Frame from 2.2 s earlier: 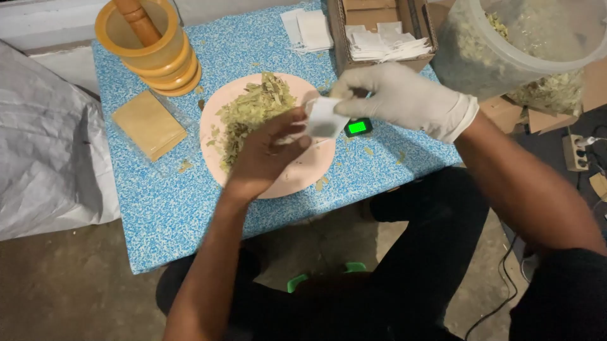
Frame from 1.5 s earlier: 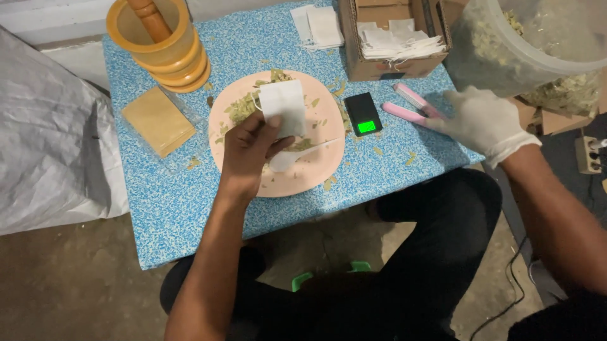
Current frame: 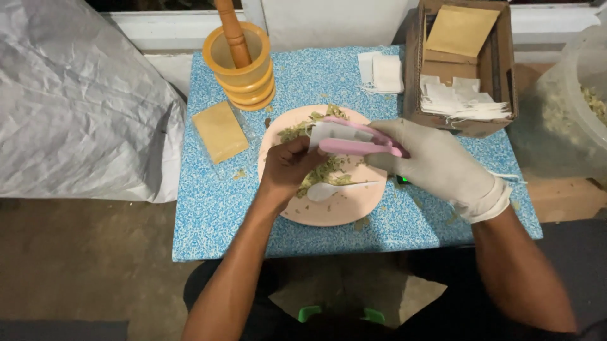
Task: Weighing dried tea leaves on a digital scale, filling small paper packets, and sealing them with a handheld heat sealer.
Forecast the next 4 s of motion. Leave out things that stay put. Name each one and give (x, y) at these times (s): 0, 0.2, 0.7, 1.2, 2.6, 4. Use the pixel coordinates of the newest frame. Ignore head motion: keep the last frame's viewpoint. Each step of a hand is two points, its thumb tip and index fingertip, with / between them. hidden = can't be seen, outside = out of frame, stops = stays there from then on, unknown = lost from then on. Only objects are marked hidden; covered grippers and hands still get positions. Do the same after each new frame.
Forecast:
filled white tea bag: (334, 137) (340, 140) (342, 146) (339, 147) (330, 155) (332, 151)
pink handheld heat sealer: (372, 143) (372, 141) (371, 141) (367, 142) (353, 150) (350, 145)
left hand: (325, 150)/(329, 153) (330, 149)/(337, 141) (340, 151)/(341, 145) (336, 147)/(336, 137) (328, 156)/(324, 135) (326, 149)/(325, 125)
right hand: (369, 159)/(365, 134) (371, 157)/(365, 129) (365, 156)/(371, 129) (364, 155)/(369, 130) (344, 162)/(348, 136) (344, 155)/(338, 124)

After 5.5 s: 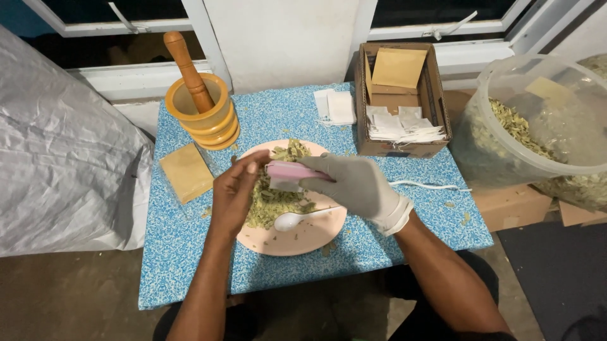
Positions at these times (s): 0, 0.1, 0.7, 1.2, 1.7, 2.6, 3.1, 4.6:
left hand: (252, 163)/(264, 150) (267, 175)/(275, 167) (291, 184)/(288, 177) (292, 183)/(286, 180) (290, 182)/(283, 184) (282, 178)/(281, 173) (278, 172)/(279, 173) (285, 174)/(287, 182)
right hand: (303, 187)/(302, 160) (303, 184)/(305, 157) (297, 182)/(302, 159) (297, 180)/(300, 159) (300, 179)/(302, 160) (297, 173)/(299, 155) (307, 170)/(301, 162) (303, 170)/(297, 162)

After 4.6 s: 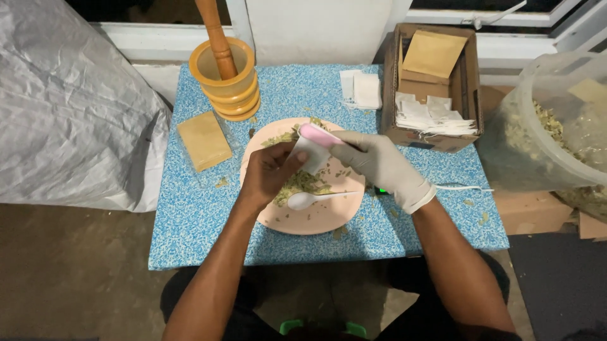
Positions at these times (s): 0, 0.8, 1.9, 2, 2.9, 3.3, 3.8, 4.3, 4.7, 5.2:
left hand: (310, 150)/(310, 159) (308, 149)/(312, 145) (314, 148)/(305, 164) (314, 149)/(304, 166) (308, 148)/(309, 149) (307, 146)/(308, 147) (320, 154)/(311, 158) stops
right hand: (328, 148)/(322, 139) (322, 155)/(328, 127) (323, 161)/(328, 132) stops

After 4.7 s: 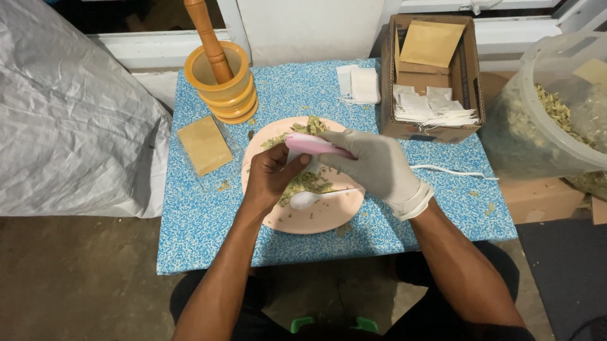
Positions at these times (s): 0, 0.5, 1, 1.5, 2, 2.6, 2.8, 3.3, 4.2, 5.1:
filled white tea bag: (303, 156) (304, 156) (306, 157) (304, 146) (299, 145) (298, 145) (298, 144) (319, 162) hidden (319, 162)
pink handheld heat sealer: (326, 148) (327, 148) (330, 150) (379, 145) (437, 156) (438, 168) (438, 167) (443, 165) stops
left hand: (315, 156)/(309, 159) (314, 156)/(310, 158) (320, 156)/(310, 165) (307, 148)/(308, 151) (297, 147)/(299, 150) (297, 149)/(299, 149) (298, 148)/(299, 150) (313, 170)/(307, 172) (321, 175)/(325, 168) (317, 167)/(322, 156)
right hand: (322, 160)/(326, 132) (322, 160)/(327, 133) (316, 165)/(323, 136) (368, 159)/(366, 133) (424, 169)/(438, 150) (425, 179)/(441, 156) (428, 179)/(443, 154) (405, 147)/(401, 124) (310, 171)/(292, 166) (304, 165)/(280, 151)

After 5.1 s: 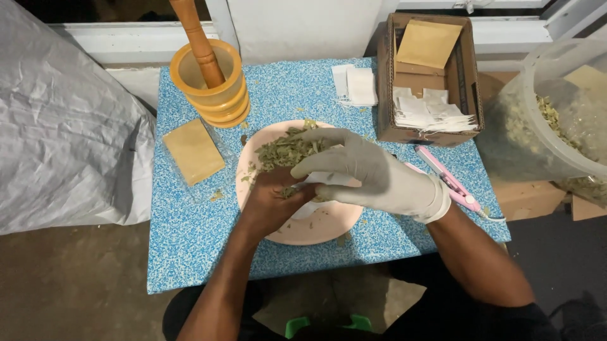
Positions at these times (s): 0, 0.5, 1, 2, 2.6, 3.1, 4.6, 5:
filled white tea bag: (324, 180) (324, 175) (315, 171) (444, 111) (444, 113) (447, 108) stops
left hand: (321, 183)/(324, 170) (315, 183)/(313, 175) (316, 179)/(313, 171) (282, 153)/(293, 143) (282, 154)/(293, 144) (294, 162)/(297, 154) (290, 162)/(293, 154) (289, 162)/(294, 154)
right hand: (310, 186)/(285, 173) (318, 181)/(297, 150) (318, 167)/(307, 147) (448, 116)/(444, 109) (444, 115)/(454, 119) (444, 88)/(452, 94) (380, 81)/(377, 92) (362, 85)/(366, 96)

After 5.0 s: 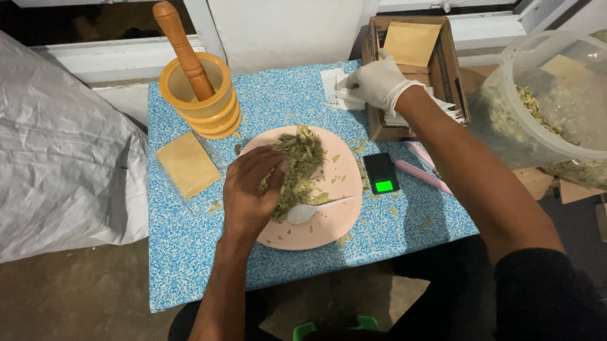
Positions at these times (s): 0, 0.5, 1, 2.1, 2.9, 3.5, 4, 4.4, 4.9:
empty white tea bag: (350, 91) (349, 90) (352, 83) (353, 66) (357, 39) (321, 101) (298, 186) (290, 166) (295, 170)
left hand: (284, 166)/(288, 159) (285, 166)/(289, 160) (286, 169)/(290, 160) (285, 168)/(289, 159) (290, 168)/(294, 162) (285, 159)/(286, 145) (303, 183)/(298, 153) (286, 168)/(277, 149) (290, 168)/(287, 152)
right hand: (349, 88)/(354, 98) (353, 84)/(366, 99) (352, 74)/(347, 76) (373, 77)/(367, 84) (382, 76)/(354, 47) (358, 106)/(326, 99) (319, 165)/(293, 169) (318, 154)/(300, 139) (311, 166)/(312, 163)

